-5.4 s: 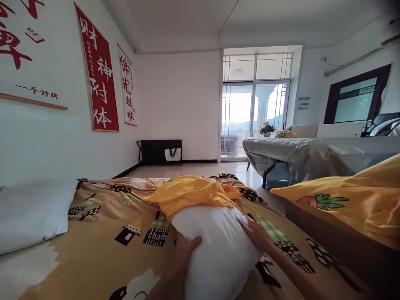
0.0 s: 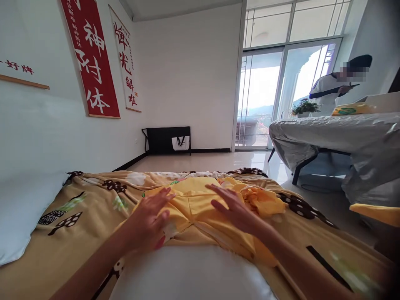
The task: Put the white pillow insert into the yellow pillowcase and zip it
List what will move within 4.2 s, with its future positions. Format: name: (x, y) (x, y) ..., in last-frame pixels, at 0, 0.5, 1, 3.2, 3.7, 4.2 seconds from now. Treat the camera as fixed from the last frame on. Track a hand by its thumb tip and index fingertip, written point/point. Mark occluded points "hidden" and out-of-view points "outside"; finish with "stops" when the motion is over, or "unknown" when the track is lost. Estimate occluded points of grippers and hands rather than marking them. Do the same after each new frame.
white pillow insert: (194, 273) (194, 273) (194, 212) outside outside outside
right hand: (215, 204)/(209, 191) outside (314, 236)/(270, 214) outside unknown

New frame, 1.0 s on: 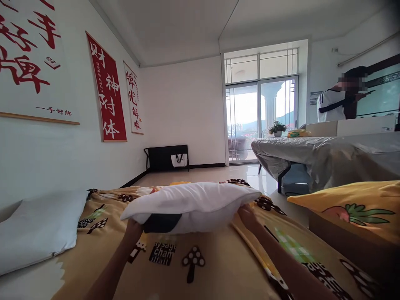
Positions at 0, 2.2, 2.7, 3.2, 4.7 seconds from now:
white pillow insert: (191, 206) (203, 278) (198, 272) (193, 266) (232, 258)
right hand: (230, 196)/(222, 195) (215, 248)/(213, 258) unknown

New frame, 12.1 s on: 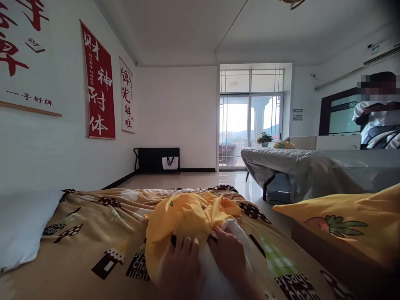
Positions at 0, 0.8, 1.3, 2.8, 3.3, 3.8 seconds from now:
white pillow insert: (209, 267) (208, 268) (214, 275) (162, 268) hidden hidden
yellow pillowcase: (184, 221) (181, 225) (182, 223) (150, 221) (157, 217) (177, 236)
left hand: (192, 261)/(195, 247) (195, 266)/(203, 262) (192, 260)/(200, 258) (129, 218)/(127, 220) (130, 269)/(133, 259) (137, 279)/(119, 296)
right hand: (213, 235)/(213, 236) (202, 255)/(198, 251) (228, 273)/(216, 250) outside unknown

